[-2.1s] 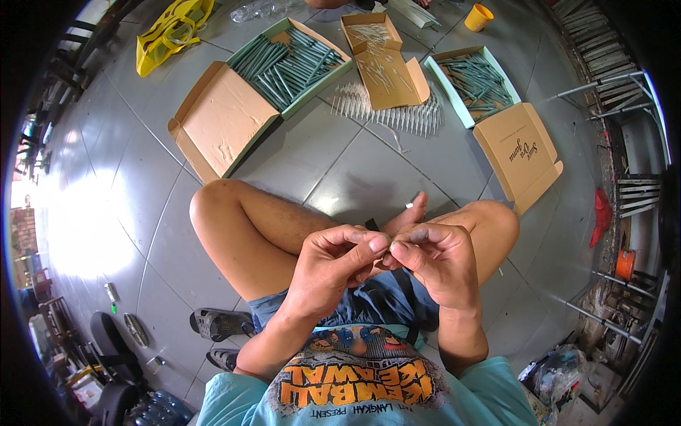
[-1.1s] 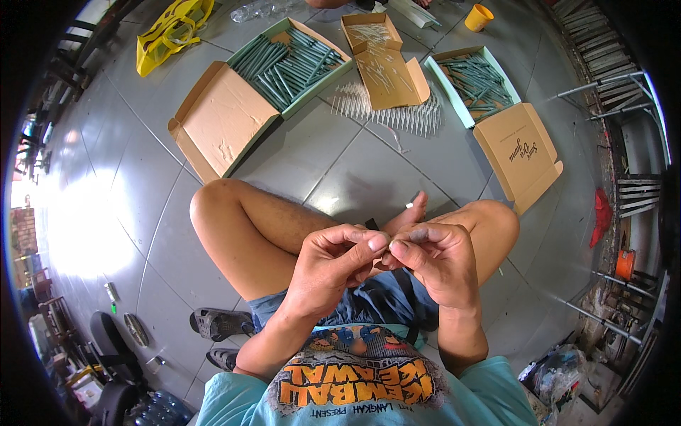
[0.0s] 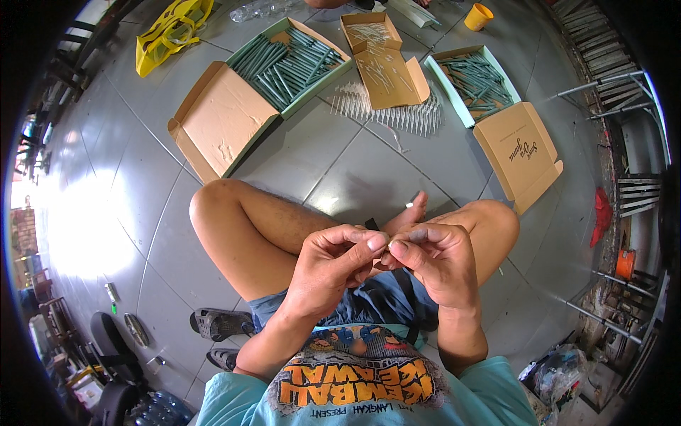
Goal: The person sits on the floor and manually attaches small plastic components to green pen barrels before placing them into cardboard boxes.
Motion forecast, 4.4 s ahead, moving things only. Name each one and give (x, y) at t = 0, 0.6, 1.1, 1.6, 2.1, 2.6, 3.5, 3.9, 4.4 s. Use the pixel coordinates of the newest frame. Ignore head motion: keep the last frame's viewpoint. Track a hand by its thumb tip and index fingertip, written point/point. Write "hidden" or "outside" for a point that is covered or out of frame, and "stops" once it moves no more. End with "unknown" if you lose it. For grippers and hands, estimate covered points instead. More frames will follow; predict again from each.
right hand: (397, 246)/(389, 246) (397, 246)/(389, 246) (398, 247)/(388, 246) (398, 246)/(390, 245) (396, 247)/(390, 246) (399, 244)/(393, 243) (396, 244)/(399, 242) stops

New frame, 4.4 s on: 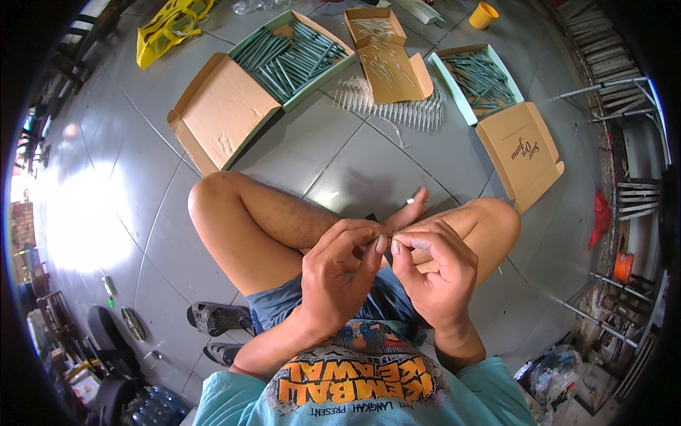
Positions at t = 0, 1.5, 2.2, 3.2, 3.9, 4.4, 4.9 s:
clear plastic strip: (388, 239) (370, 212) (377, 206) (400, 196) (404, 198) (392, 213) (390, 201)
left hand: (381, 241)/(378, 234) (360, 224)/(373, 228) (355, 218)/(369, 224) (364, 237)/(376, 224) (367, 230)/(380, 223) (355, 220)/(373, 222) (349, 216)/(373, 219)
right hand: (400, 242)/(406, 238) (407, 230)/(408, 228) (412, 226)/(410, 225) (400, 244)/(407, 238) (405, 232)/(407, 226) (414, 225)/(411, 223) (422, 220)/(414, 221)

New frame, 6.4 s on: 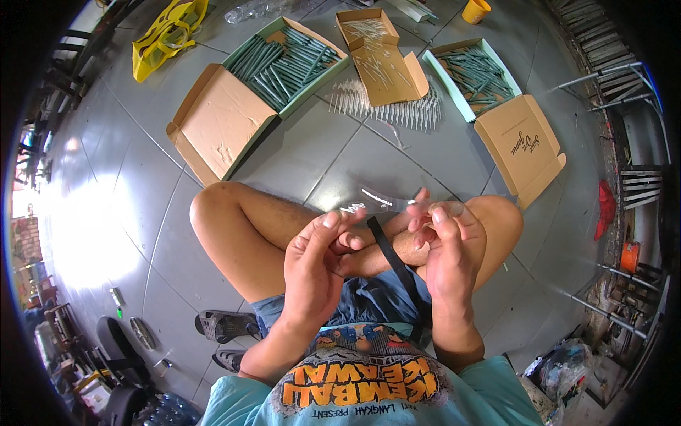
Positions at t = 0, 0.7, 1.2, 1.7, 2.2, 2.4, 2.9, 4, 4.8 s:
clear plastic strip: (385, 203) (375, 191) (384, 196) (385, 198) (382, 193) (379, 195) (378, 200) (357, 199) (355, 198)
bunch of small white plastic components: (352, 209) (376, 231) (375, 236) (369, 231) (359, 222) (352, 217) (348, 213) (338, 201) (342, 201)
left hand: (327, 217)/(343, 216) (351, 242)/(358, 234) (359, 244)/(365, 238) (348, 238)/(362, 234) (337, 227)/(351, 229) (330, 223)/(343, 226) (324, 220)/(344, 221) (322, 210)/(335, 213) (334, 204)/(345, 199)
right hand: (437, 210)/(428, 207) (429, 227)/(424, 224) (416, 236)/(416, 228) (436, 221)/(431, 219) (443, 205)/(427, 209) (442, 200)/(424, 205) (439, 200)/(425, 200) (355, 294)/(369, 287) (354, 230)/(352, 197)

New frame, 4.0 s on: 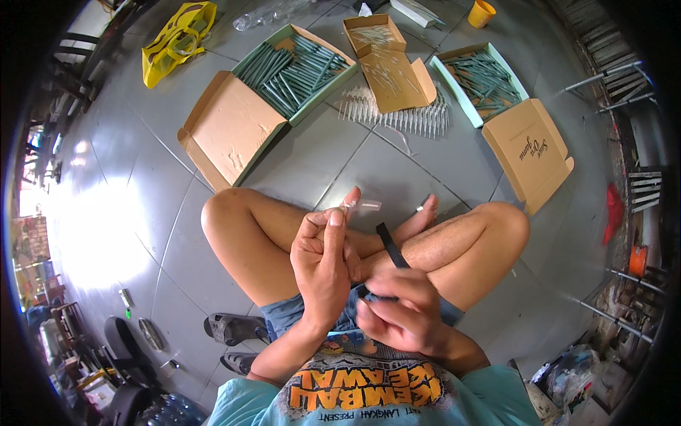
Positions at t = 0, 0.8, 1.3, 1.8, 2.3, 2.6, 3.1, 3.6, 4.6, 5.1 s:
left hand: (331, 217)/(344, 220) (344, 211)/(354, 206) (347, 216)/(356, 210) (344, 221)/(352, 217) (338, 214)/(349, 213) (335, 209)/(347, 206) (338, 213)/(349, 206) (342, 213)/(352, 207) (338, 210)/(352, 203) (343, 212)/(357, 207)
right hand: (362, 300)/(376, 292) (362, 236)/(361, 204) (371, 220)/(378, 199) (384, 209)/(385, 207) (393, 197)/(391, 197) (387, 208)/(388, 202) (355, 241)/(357, 207) (371, 210)/(375, 200) (370, 215)/(378, 201) (372, 212)/(378, 205)

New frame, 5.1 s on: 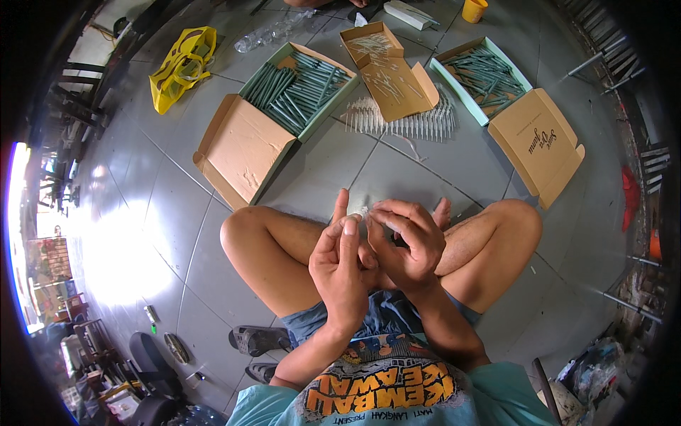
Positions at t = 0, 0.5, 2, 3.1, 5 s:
clear plastic strip: (366, 213) (379, 238) (413, 236) (422, 230) (423, 279)
bunch of small white plastic components: (356, 217) (385, 221) (421, 204) (422, 192) (396, 251)
green pen barrel: hidden hidden hidden (301, 83) (372, 233)
left hand: (347, 225)/(361, 219) (325, 215)/(331, 202) (283, 112)/(282, 113) (311, 85)/(303, 90) (355, 216)/(374, 214)
right hand: (375, 223)/(379, 216) (388, 236)/(391, 233) (424, 210)/(429, 208) (421, 200)/(423, 195) (405, 264)/(400, 262)

